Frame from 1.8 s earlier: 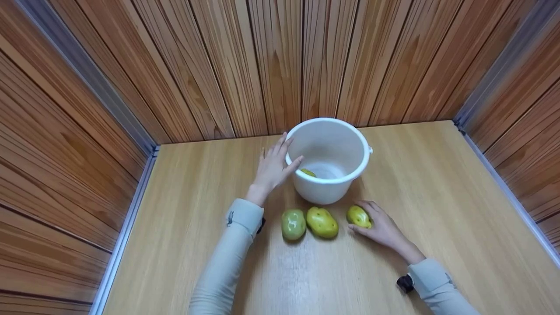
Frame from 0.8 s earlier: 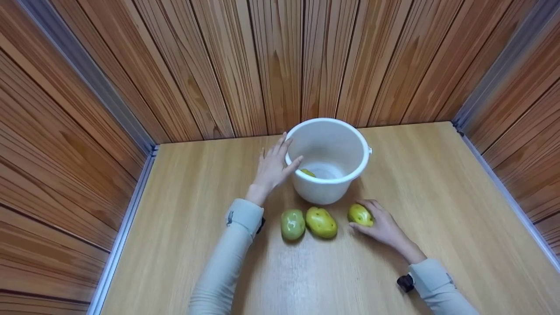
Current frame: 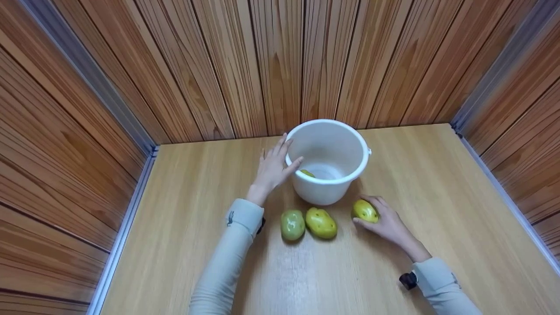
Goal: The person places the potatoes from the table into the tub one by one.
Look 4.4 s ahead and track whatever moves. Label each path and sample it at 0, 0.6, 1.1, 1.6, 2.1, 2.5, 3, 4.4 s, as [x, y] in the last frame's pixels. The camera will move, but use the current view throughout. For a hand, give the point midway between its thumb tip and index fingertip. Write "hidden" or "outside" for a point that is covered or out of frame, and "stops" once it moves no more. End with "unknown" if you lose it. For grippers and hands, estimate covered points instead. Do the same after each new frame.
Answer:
yellow-green potato: [365, 211] [368, 205] [370, 203] [371, 199] [372, 194] [374, 190] [375, 187] [378, 179]
right hand: [362, 208] [364, 202] [365, 199] [366, 196] [368, 191] [368, 188] [369, 184] [373, 176]

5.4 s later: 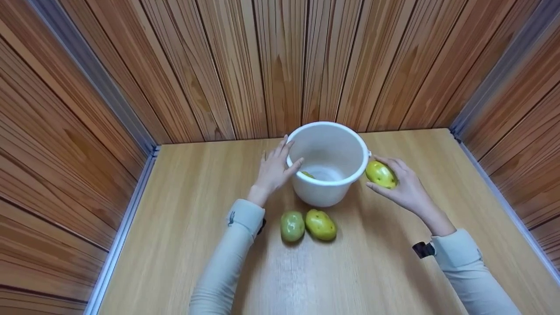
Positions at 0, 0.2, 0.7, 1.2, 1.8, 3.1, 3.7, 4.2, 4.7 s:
yellow-green potato: [381, 174] [381, 172] [380, 168] [374, 164] [362, 160] [346, 153] [343, 153] [341, 154] [334, 180]
right hand: [375, 172] [376, 170] [374, 166] [367, 162] [356, 159] [341, 151] [337, 151] stops

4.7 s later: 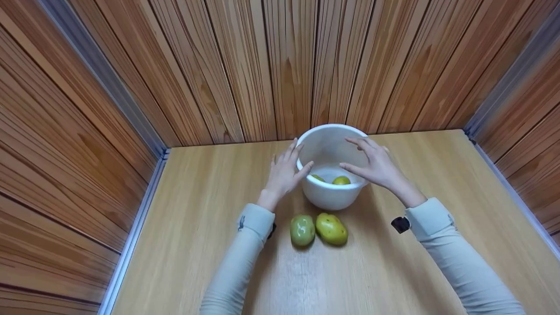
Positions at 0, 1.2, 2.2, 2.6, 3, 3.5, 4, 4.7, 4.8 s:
right hand: [348, 154] [351, 157] [355, 161] [358, 164] [362, 168] [364, 173] [366, 176] [372, 177] [373, 178]

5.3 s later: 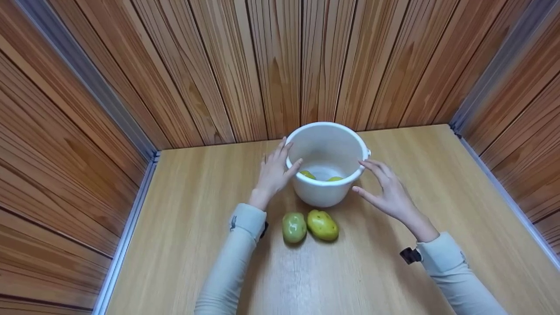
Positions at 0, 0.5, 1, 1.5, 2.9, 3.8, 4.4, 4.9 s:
right hand: [361, 176] [362, 180] [362, 186] [362, 190] [347, 204] [338, 213] [333, 218] [328, 220]

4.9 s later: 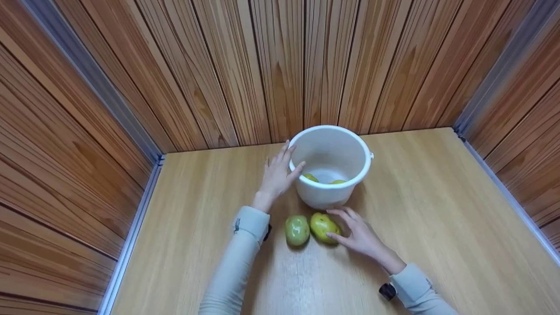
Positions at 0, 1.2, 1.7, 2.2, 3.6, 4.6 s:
right hand: [332, 223] [324, 227] stops

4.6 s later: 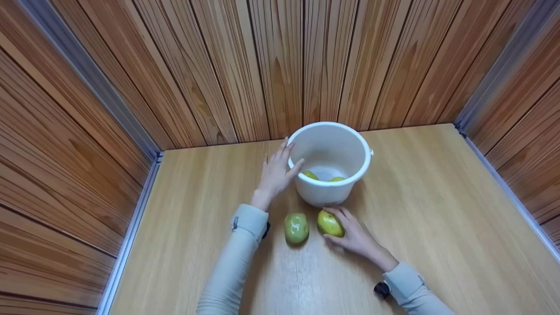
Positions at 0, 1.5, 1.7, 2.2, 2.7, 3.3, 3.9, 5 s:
large yellow-green potato: [331, 224] [341, 221] [342, 220] [345, 218] [349, 216] [354, 214] [360, 209] [370, 200]
right hand: [329, 222] [338, 220] [340, 219] [343, 217] [346, 215] [352, 211] [358, 207] [368, 198]

